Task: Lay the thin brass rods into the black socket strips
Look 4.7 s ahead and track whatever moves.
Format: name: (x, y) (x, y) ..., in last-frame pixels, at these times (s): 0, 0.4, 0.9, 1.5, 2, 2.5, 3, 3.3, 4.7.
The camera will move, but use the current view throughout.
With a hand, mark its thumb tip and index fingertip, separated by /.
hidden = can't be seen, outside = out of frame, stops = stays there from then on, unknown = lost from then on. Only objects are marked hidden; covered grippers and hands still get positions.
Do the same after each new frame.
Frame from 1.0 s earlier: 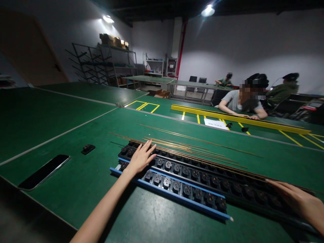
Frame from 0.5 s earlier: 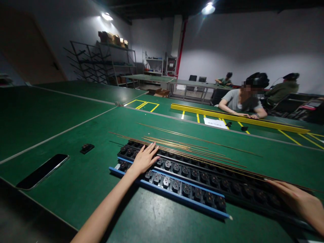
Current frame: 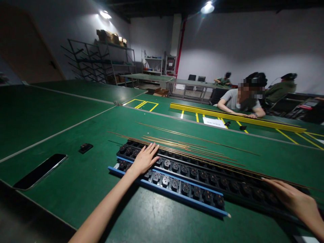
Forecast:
left hand: (159, 158)/(160, 146) (163, 159)/(164, 147) (164, 159)/(164, 147) (165, 159)/(165, 147) (172, 161)/(170, 147) (181, 164)/(178, 150) (182, 165)/(179, 150) (182, 165)/(179, 150) (194, 166)/(189, 151)

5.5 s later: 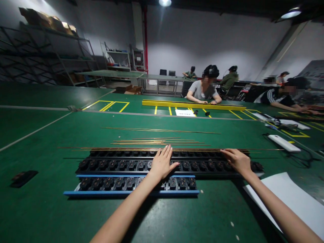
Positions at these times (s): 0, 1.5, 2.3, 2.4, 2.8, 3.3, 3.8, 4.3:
left hand: (179, 163)/(173, 149) (194, 162)/(187, 147) (206, 163)/(199, 149) (206, 163)/(199, 149) unknown
right hand: (226, 154)/(221, 151) (226, 154)/(221, 150) (226, 153)/(222, 150) (227, 153)/(222, 150) (227, 153)/(223, 150) (227, 152)/(223, 150) (250, 150)/(245, 145) (260, 165)/(250, 150)

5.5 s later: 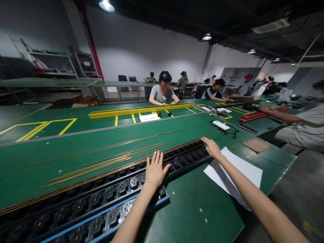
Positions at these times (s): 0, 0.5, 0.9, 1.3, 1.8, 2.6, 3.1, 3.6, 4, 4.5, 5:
right hand: (207, 146)/(200, 139) (198, 146)/(194, 141) (198, 146)/(194, 141) (197, 145)/(194, 140) (186, 152)/(183, 145) (178, 153)/(176, 145) (173, 156)/(171, 148) stops

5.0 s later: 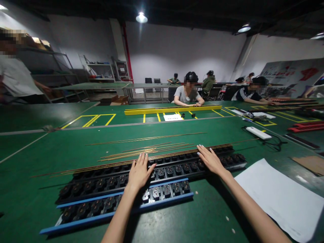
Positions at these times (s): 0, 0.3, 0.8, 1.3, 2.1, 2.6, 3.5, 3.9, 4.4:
right hand: (198, 154)/(196, 146) (183, 153)/(182, 145) (170, 158)/(170, 147) (171, 159)/(170, 147) (170, 158)/(168, 148) (169, 160)/(168, 148) (171, 157)/(168, 149) (166, 159)/(167, 151) (156, 149)/(153, 145)

